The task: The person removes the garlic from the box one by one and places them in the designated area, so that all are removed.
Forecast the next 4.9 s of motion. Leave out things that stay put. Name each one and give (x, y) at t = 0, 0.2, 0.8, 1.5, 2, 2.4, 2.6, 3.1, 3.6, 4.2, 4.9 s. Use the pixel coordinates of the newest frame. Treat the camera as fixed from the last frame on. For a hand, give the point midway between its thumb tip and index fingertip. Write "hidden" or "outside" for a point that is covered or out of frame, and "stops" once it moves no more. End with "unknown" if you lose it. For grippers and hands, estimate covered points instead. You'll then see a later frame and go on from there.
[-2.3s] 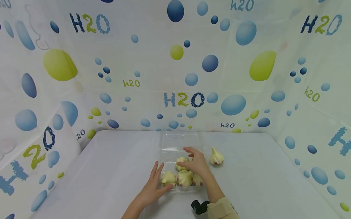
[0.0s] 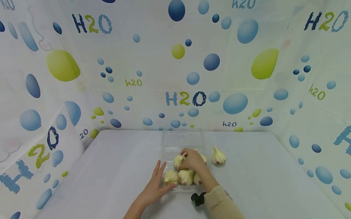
white garlic bulb: (180, 162) (179, 161) (181, 155) (187, 152) (194, 151) (201, 150) (204, 150) (210, 151) (218, 150) (226, 151) (232, 152)
right hand: (175, 162) (175, 161) (177, 155) (183, 152) (190, 151) (196, 150) (199, 150) (205, 150) (212, 149) (222, 149) (228, 150)

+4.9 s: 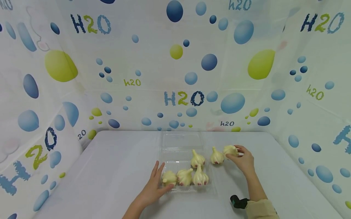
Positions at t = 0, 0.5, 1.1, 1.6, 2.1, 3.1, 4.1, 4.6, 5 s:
right hand: (226, 150) (227, 152) (227, 154) (226, 156) (226, 155) (229, 154) (222, 151) (217, 151) (213, 152)

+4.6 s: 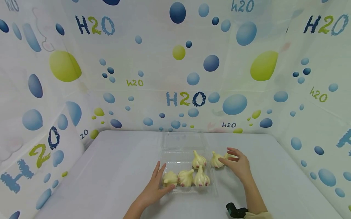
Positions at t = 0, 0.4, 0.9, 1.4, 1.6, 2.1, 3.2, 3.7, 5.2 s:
right hand: (219, 153) (215, 153) (208, 153) (202, 152) (200, 152) (194, 153) (189, 158) (187, 164) (190, 154)

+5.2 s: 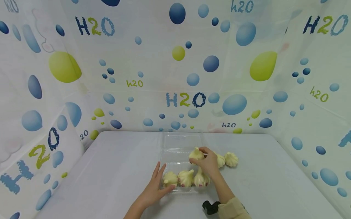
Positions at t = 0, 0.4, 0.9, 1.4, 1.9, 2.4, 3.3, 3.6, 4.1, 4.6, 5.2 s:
white garlic bulb: (196, 156) (200, 154) (207, 152) (216, 151) (227, 151) (237, 149) (246, 151) (247, 153) (248, 157) (247, 159) (244, 160)
right hand: (190, 154) (194, 152) (201, 150) (210, 149) (222, 148) (232, 147) (241, 148) (241, 150) (243, 154) (242, 157) (237, 159)

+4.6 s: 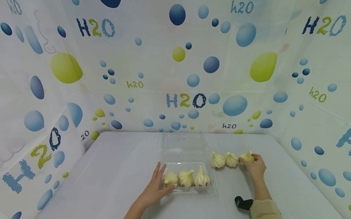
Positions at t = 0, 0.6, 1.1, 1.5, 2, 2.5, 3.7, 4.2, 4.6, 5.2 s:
right hand: (242, 157) (237, 159) (237, 158) (237, 157) (239, 155) (237, 150) (217, 150) (206, 151) (195, 154) (182, 158)

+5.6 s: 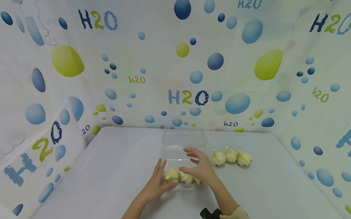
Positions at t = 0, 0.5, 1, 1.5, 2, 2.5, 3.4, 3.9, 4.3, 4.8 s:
white garlic bulb: (171, 175) (171, 175) (171, 175) (171, 175) (171, 175) (171, 175) (171, 174) (174, 169) (176, 165) (180, 160)
right hand: (177, 159) (171, 163) (168, 168) (167, 170) (164, 171) (163, 172) (164, 175) (166, 170) (169, 164) (174, 158)

